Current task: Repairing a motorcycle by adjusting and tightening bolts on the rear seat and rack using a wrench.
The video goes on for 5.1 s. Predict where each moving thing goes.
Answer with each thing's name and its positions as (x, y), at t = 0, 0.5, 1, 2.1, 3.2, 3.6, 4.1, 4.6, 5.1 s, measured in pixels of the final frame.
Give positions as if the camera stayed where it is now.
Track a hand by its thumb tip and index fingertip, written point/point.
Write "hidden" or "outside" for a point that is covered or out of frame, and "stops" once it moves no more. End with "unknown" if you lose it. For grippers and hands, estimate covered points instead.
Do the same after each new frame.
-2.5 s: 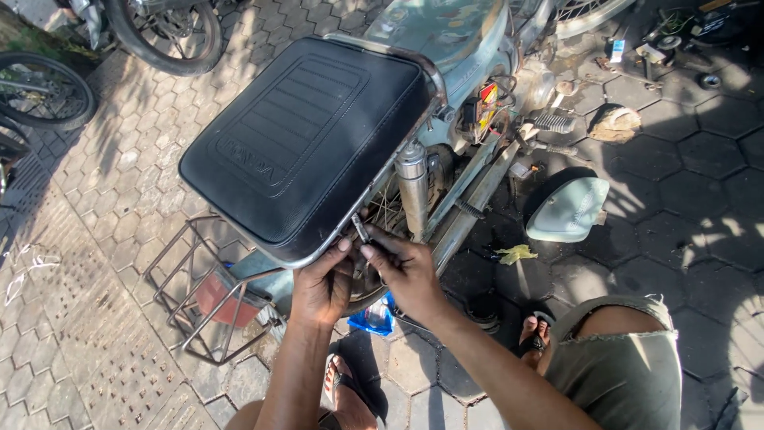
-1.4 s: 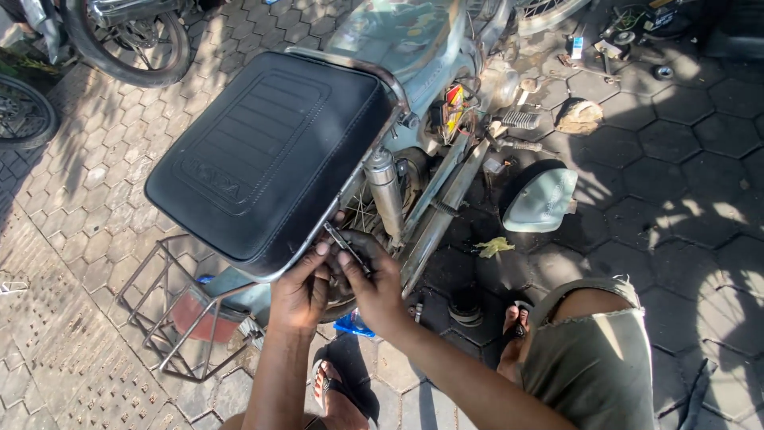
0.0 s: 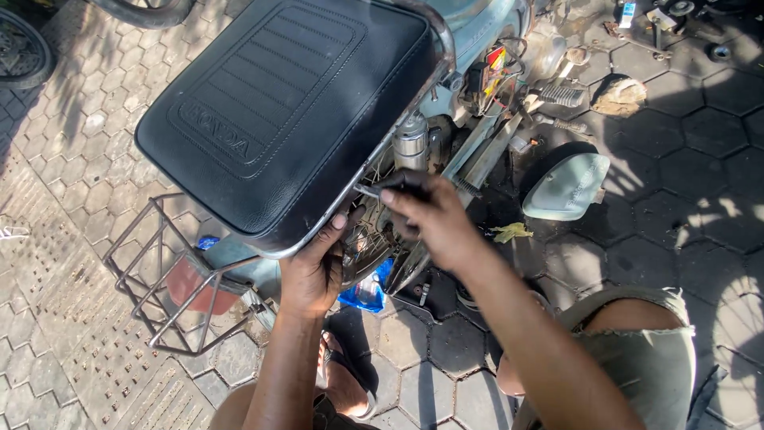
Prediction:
metal wrench: (384, 195) (389, 197) (402, 159) (449, 159) (387, 190) (381, 191) (430, 137) (438, 148) (416, 158)
left hand: (340, 222)/(332, 195) (344, 223)/(340, 192) (360, 226)/(347, 198) (379, 146)/(385, 144) (364, 164)/(380, 168) (361, 163)/(383, 167) (364, 158)/(373, 158) (371, 156)/(381, 147) (367, 156)/(370, 157)
right hand: (378, 206)/(379, 205) (395, 187)/(393, 191) (389, 169)/(397, 169) (443, 160)/(440, 162) (385, 179)/(382, 166) (376, 183)/(374, 163) (425, 140)/(426, 143) (419, 151)/(414, 154) (401, 165)/(393, 168)

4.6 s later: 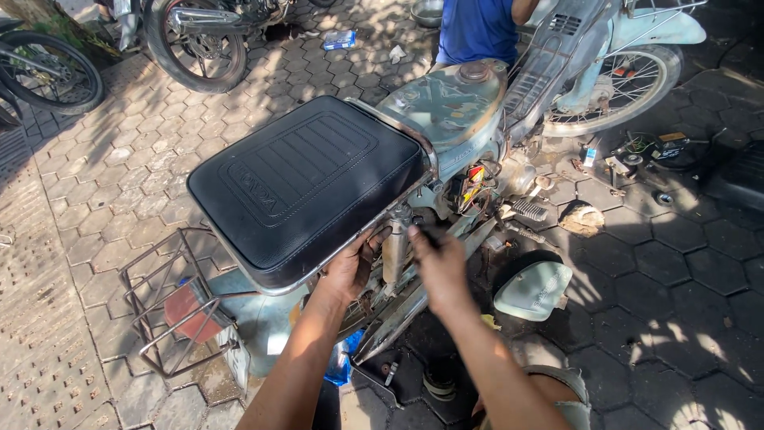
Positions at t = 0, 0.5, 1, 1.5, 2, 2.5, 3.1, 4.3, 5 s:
metal wrench: (420, 232) (402, 236) (422, 217) (398, 242) (399, 245) (411, 228) (391, 239) (423, 214) (370, 260)
left hand: (368, 227)/(376, 221) (364, 227)/(366, 227) (366, 231)/(371, 227) (375, 231)/(381, 227) (378, 233)/(384, 224) (377, 231)/(384, 223) (372, 226)/(374, 234) (369, 231)/(378, 222) (353, 232)/(369, 231)
right hand: (405, 231)/(402, 232) (390, 239)/(383, 240) (419, 210)/(416, 213) (394, 240)/(392, 247) (393, 242)/(386, 238) (412, 229)/(410, 235) (387, 241)/(381, 243) (420, 213)/(420, 214) (368, 242)/(369, 236)

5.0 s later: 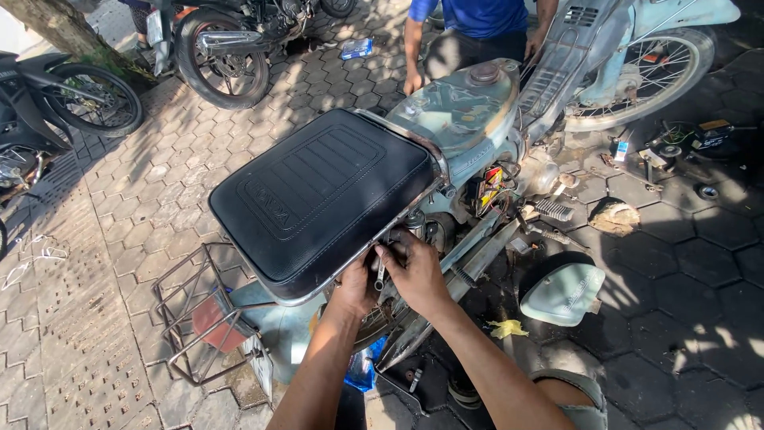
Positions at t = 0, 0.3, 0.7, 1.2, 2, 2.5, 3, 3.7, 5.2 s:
metal wrench: (381, 265) (379, 262) (399, 256) (430, 209) (406, 246) (410, 239) (428, 207) (406, 245) (366, 269)
right hand: (378, 248)/(379, 241) (378, 248)/(379, 243) (391, 243)/(386, 242) (424, 212)/(429, 213) (395, 240)/(390, 239) (392, 243)/(389, 246) (420, 209)/(423, 205) (398, 242)/(396, 235) (373, 249)/(371, 252)

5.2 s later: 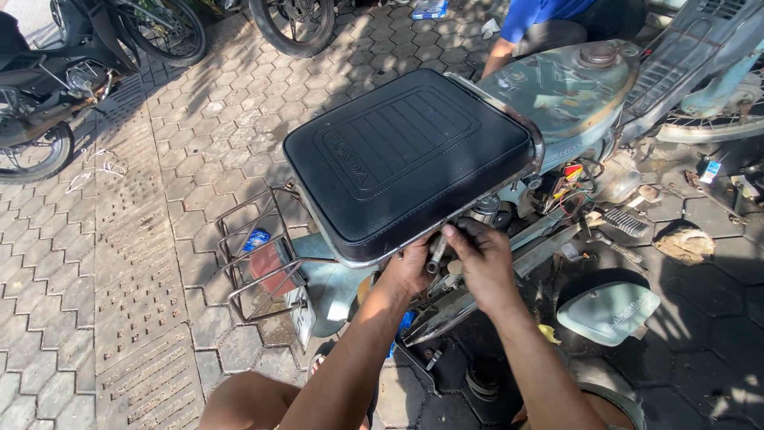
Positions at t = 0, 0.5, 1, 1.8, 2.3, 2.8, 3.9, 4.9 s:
metal wrench: (438, 248) (478, 240) (519, 200) (474, 247) (460, 245) (461, 241) (527, 207) (477, 244)
left hand: (435, 219)/(447, 225) (447, 220)/(453, 210) (452, 220)/(458, 206) (430, 211)/(444, 225) (430, 219)/(440, 231) (432, 222)/(442, 228) (440, 215)/(469, 201) (467, 220)/(459, 209)
right hand: (450, 229)/(445, 233) (472, 227)/(465, 230) (519, 192)/(517, 194) (467, 224)/(460, 224) (462, 230)/(455, 223) (454, 251)/(453, 243) (528, 206)/(530, 212) (477, 250)/(471, 251)

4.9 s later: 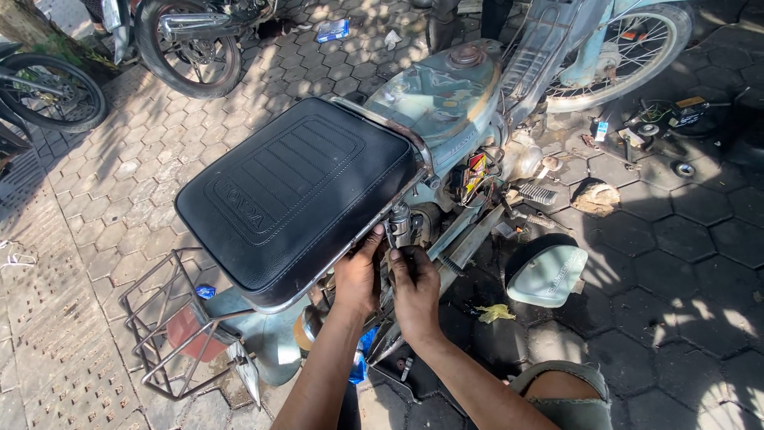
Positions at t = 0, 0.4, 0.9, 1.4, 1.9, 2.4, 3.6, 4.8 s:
metal wrench: (393, 248) (377, 250) (370, 258) (377, 256) (416, 215) (372, 260) (416, 219) (398, 229)
left hand: (379, 228)/(372, 219) (369, 223)/(376, 221) (363, 232)/(372, 230) (363, 238)/(368, 233) (369, 239)/(372, 220) (355, 234)/(371, 243) (371, 221)/(374, 215) (370, 231)/(377, 226)
right hand: (394, 255)/(390, 257) (377, 239)/(377, 235) (367, 249)/(365, 245) (376, 247)/(371, 244) (413, 214)/(411, 217) (371, 249)/(366, 245) (415, 220)/(415, 216) (397, 239)/(392, 238)

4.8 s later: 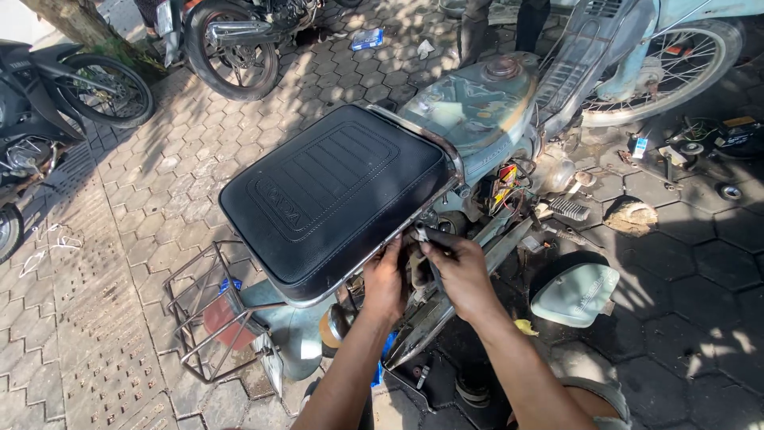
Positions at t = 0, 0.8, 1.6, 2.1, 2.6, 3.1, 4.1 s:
metal wrench: (425, 236) (393, 256) (396, 247) (425, 238) (436, 258) (455, 268) (396, 259)
left hand: (397, 236)/(404, 232) (372, 253)/(392, 252) (370, 308)/(383, 297) (369, 297)/(386, 287) (402, 228)/(405, 222) (399, 220)/(406, 225) (382, 237)/(399, 237)
right hand: (423, 246)/(419, 245) (395, 244)/(397, 230) (388, 249)/(388, 241) (424, 241)/(416, 241) (436, 251)/(432, 243) (443, 259)/(439, 252) (393, 254)/(393, 241)

